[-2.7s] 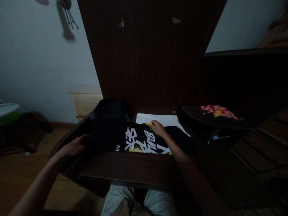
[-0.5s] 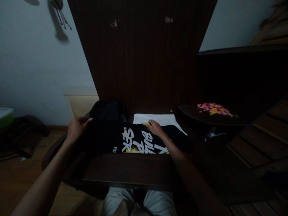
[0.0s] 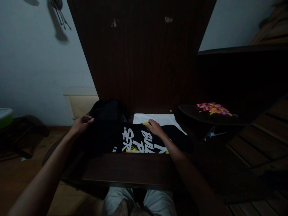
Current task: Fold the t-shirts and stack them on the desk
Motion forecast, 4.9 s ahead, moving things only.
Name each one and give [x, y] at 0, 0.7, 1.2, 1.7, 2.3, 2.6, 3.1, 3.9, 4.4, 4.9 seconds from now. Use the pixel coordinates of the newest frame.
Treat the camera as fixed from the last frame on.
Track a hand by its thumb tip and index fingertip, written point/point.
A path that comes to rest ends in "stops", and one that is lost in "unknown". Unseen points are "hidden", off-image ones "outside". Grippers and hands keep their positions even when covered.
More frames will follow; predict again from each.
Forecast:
left hand: [95, 120]/[92, 119] [97, 113]/[95, 117] [98, 123]/[95, 117] unknown
right hand: [146, 124]/[147, 126] [147, 124]/[148, 124] [146, 125]/[147, 124] [136, 126]/[135, 122] [126, 128]/[127, 126] [127, 130]/[128, 126] [125, 127]/[125, 124] [133, 126]/[133, 123] [144, 123]/[144, 123] [149, 126]/[149, 124]

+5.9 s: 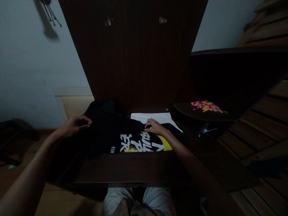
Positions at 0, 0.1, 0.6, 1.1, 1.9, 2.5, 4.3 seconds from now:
left hand: [93, 126]/[91, 125] [93, 131]/[92, 129] [100, 143]/[100, 141] [99, 140]/[99, 143] [97, 129]/[94, 129] [96, 118]/[92, 121] unknown
right hand: [145, 130]/[145, 129] [145, 131]/[144, 129] [140, 134]/[139, 133] [143, 135]/[141, 135] [144, 125]/[142, 125] [144, 121]/[146, 123] [107, 114]/[106, 112]

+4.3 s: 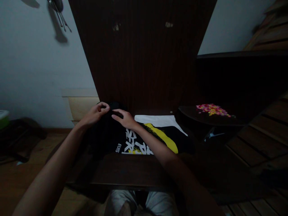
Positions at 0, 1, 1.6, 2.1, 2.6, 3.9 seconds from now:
right hand: [113, 116]/[111, 113] [109, 116]/[111, 116] [115, 137]/[112, 137] [120, 151]/[116, 152] [120, 155]/[117, 156] [104, 128]/[102, 128]

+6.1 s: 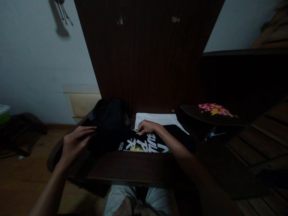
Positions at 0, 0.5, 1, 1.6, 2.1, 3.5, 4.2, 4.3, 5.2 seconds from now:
black t-shirt with white and yellow print: [135, 140] [136, 139] [136, 139] [136, 138] [136, 138] [136, 137] [137, 125] [136, 127] [131, 138]
left hand: [95, 134]/[97, 133] [94, 133]/[95, 133] [94, 130]/[95, 130] [95, 128]/[95, 127] [98, 127]/[94, 125] [97, 117]/[95, 115] [86, 111]/[80, 110] [81, 109]/[77, 108] [89, 107]/[88, 108]
right hand: [140, 136]/[137, 134] [140, 126]/[138, 127] [141, 125]/[140, 126] [147, 125]/[146, 124] [145, 123]/[146, 122] [155, 129]/[159, 128] [169, 119]/[173, 117] [172, 121]/[175, 119] [167, 131]/[168, 128]

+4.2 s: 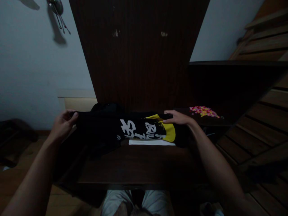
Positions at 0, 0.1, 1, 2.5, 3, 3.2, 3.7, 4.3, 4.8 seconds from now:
black t-shirt with white and yellow print: [131, 128] [131, 129] [127, 141] [127, 139] [128, 139] [129, 139] [130, 140] [147, 140] [149, 140]
left hand: [82, 115]/[76, 114] [77, 113]/[73, 112] [85, 111]/[84, 112] [96, 117]/[92, 121] [96, 118]/[91, 123] [96, 129]/[95, 122] [112, 120]/[110, 111] [155, 133]/[150, 125] [146, 133]/[146, 129]
right hand: [162, 121]/[166, 119] [164, 123]/[167, 121] [161, 133]/[163, 130] [136, 126]/[136, 125] [138, 126]/[138, 126] [138, 126]/[138, 125] [131, 121]/[130, 123] [151, 129]/[153, 129] [152, 133]/[154, 129]

